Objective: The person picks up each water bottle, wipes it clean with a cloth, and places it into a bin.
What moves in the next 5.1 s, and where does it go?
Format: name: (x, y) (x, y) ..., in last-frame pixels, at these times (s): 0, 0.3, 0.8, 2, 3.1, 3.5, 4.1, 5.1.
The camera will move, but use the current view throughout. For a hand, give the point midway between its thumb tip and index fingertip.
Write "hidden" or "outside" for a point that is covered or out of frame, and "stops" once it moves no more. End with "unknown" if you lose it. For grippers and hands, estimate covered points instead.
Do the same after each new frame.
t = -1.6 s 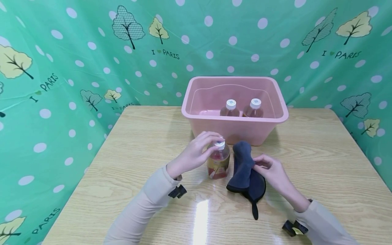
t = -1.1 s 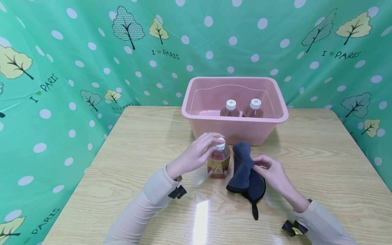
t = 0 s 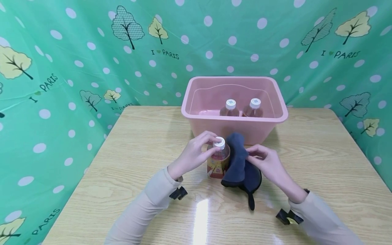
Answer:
dark blue-gray cloth: (241, 167) (239, 165) (236, 164) (235, 173) (235, 170) (236, 165) (235, 167) (236, 175)
right hand: (244, 154) (240, 151) (235, 151) (234, 161) (235, 157) (234, 153) (236, 157) (234, 164)

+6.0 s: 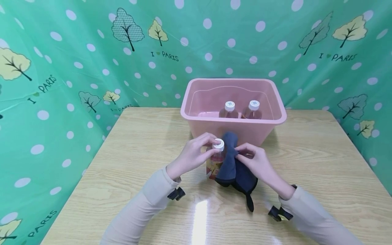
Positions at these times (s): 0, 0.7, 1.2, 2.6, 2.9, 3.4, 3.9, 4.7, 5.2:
dark blue-gray cloth: (235, 167) (235, 167) (234, 171) (244, 175) (245, 174) (245, 173) (246, 174) (244, 170) (239, 166)
right hand: (233, 154) (235, 156) (235, 160) (247, 164) (248, 162) (250, 163) (249, 163) (246, 159) (239, 153)

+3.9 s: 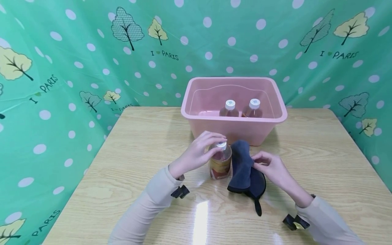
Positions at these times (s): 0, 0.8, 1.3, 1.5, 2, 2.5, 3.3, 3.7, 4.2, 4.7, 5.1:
dark blue-gray cloth: (246, 173) (244, 169) (239, 165) (238, 165) (238, 166) (237, 171) (237, 175) (237, 171) (237, 166) (237, 165) (237, 169)
right hand: (249, 162) (247, 158) (239, 152) (237, 151) (237, 152) (236, 159) (235, 162) (236, 158) (236, 152) (236, 151) (236, 155)

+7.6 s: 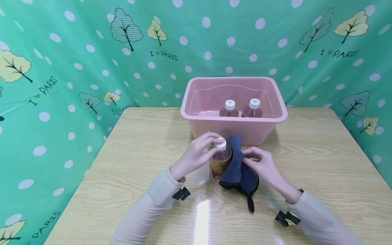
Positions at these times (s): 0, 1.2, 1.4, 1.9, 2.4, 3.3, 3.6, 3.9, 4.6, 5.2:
amber drink bottle with white cap: (220, 161) (203, 122) (201, 107) (202, 83) (202, 90) (203, 106) (204, 108) (204, 110) stops
dark blue-gray cloth: (239, 169) (250, 176) (250, 176) (251, 177) (252, 178) (252, 179) (252, 178) (253, 178) (258, 177) (275, 176)
left hand: (221, 147) (198, 93) (196, 74) (198, 46) (201, 60) (203, 89) (204, 96) (203, 99) (203, 103) (203, 104)
right hand: (240, 157) (257, 166) (257, 167) (259, 167) (261, 168) (261, 169) (261, 169) (261, 169) (268, 166) (284, 164)

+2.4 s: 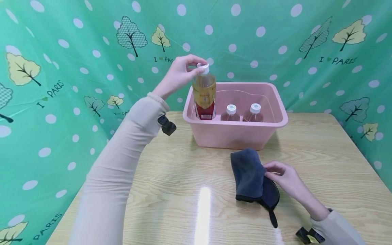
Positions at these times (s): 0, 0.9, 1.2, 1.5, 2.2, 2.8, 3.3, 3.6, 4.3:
amber drink bottle with white cap: (204, 94) (205, 109) (206, 112) stops
dark blue-gray cloth: (253, 181) (253, 182) (253, 181) (253, 182) (259, 180) (276, 179) (272, 180) (264, 181) (256, 183)
left hand: (203, 65) (205, 93) (205, 100) (205, 103) (205, 107) (205, 108) (201, 105) (194, 112) (182, 131)
right hand: (262, 171) (262, 173) (262, 172) (262, 172) (269, 170) (284, 167) (275, 170) (263, 172) (251, 176)

